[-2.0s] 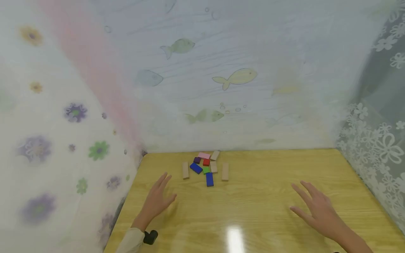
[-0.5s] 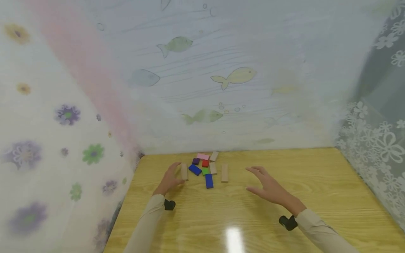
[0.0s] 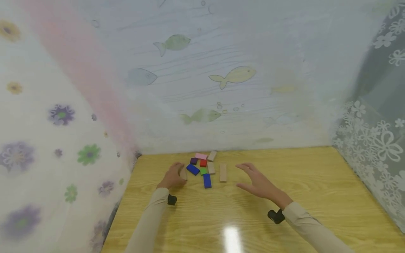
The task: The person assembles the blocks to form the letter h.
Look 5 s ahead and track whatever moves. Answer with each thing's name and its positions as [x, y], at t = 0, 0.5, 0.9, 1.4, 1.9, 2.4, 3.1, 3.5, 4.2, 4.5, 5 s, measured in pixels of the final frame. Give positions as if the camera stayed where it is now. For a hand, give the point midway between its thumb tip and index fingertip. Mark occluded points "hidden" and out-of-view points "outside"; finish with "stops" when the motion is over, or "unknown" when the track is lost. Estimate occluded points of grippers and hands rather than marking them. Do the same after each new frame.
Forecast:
long plain wooden block: [183, 173] [180, 180] [179, 188] [181, 202] [186, 215] [186, 229] [181, 234] [179, 234] [178, 230] stops
left hand: [184, 172] [182, 178] [181, 186] [184, 200] [189, 213] [189, 227] [185, 232] [182, 232] stops
right hand: [234, 175] [226, 171] [220, 170] [218, 169] [218, 172] [216, 175] [218, 173] [219, 174] [220, 174] [219, 172] [218, 170]

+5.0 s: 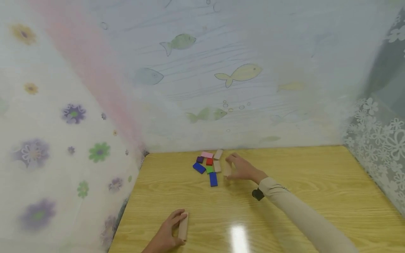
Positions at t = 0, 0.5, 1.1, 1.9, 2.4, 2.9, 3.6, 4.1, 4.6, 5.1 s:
long plain wooden block: [227, 169] [219, 169] [206, 176] [191, 188] [187, 196] [184, 200] [185, 200] [184, 197] stops
left hand: [186, 227] [185, 226] [184, 225] [184, 224] [184, 225] [183, 224] [183, 224] [184, 224] [183, 216] [186, 208]
right hand: [224, 169] [216, 171] [202, 176] [187, 188] [183, 196] [180, 199] [183, 199] [183, 202] [183, 206] [193, 201]

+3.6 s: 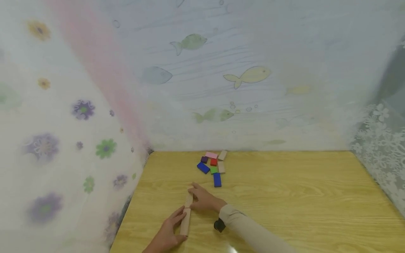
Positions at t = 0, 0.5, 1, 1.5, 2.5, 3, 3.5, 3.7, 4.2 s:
left hand: [186, 224] [186, 223] [186, 215] [189, 208] stops
right hand: [187, 198] [186, 202] [187, 205] [196, 201] [212, 180] [214, 174] [216, 171] [215, 172] [218, 169]

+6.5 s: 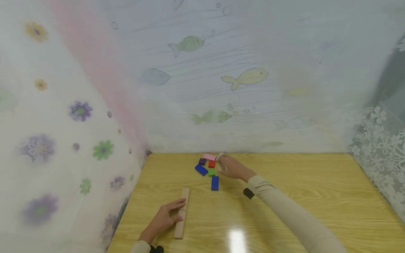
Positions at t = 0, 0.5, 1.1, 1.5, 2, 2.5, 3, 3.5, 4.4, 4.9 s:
short plain wooden block: [220, 167] [212, 167] [201, 169] [196, 172] [192, 176] [187, 181] [185, 183] [185, 183] [186, 183] [188, 181]
right hand: [216, 167] [208, 168] [198, 170] [192, 172] [188, 175] [183, 180] [181, 183] [183, 183] [184, 183] [188, 176]

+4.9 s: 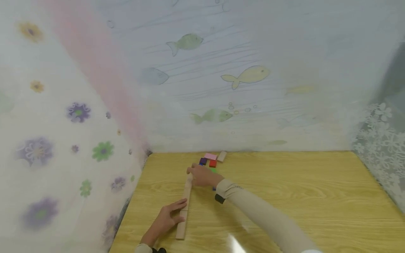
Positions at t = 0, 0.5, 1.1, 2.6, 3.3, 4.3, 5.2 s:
short plain wooden block: [222, 156] [222, 156] [222, 156] [222, 159] [226, 162] [221, 158] [206, 161]
right hand: [189, 177] [197, 169] [205, 162] [219, 160] [224, 164] [218, 158] [202, 161]

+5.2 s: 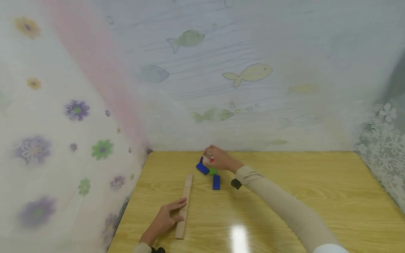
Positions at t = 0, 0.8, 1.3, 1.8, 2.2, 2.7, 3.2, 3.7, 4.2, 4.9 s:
short plain wooden block: [206, 160] [194, 166] [189, 171] [189, 171] [189, 170] [189, 171] [188, 170] [190, 169] stops
right hand: [202, 160] [190, 166] [186, 171] [185, 170] [185, 168] [186, 169] [185, 170] [186, 168] [191, 166] [200, 169]

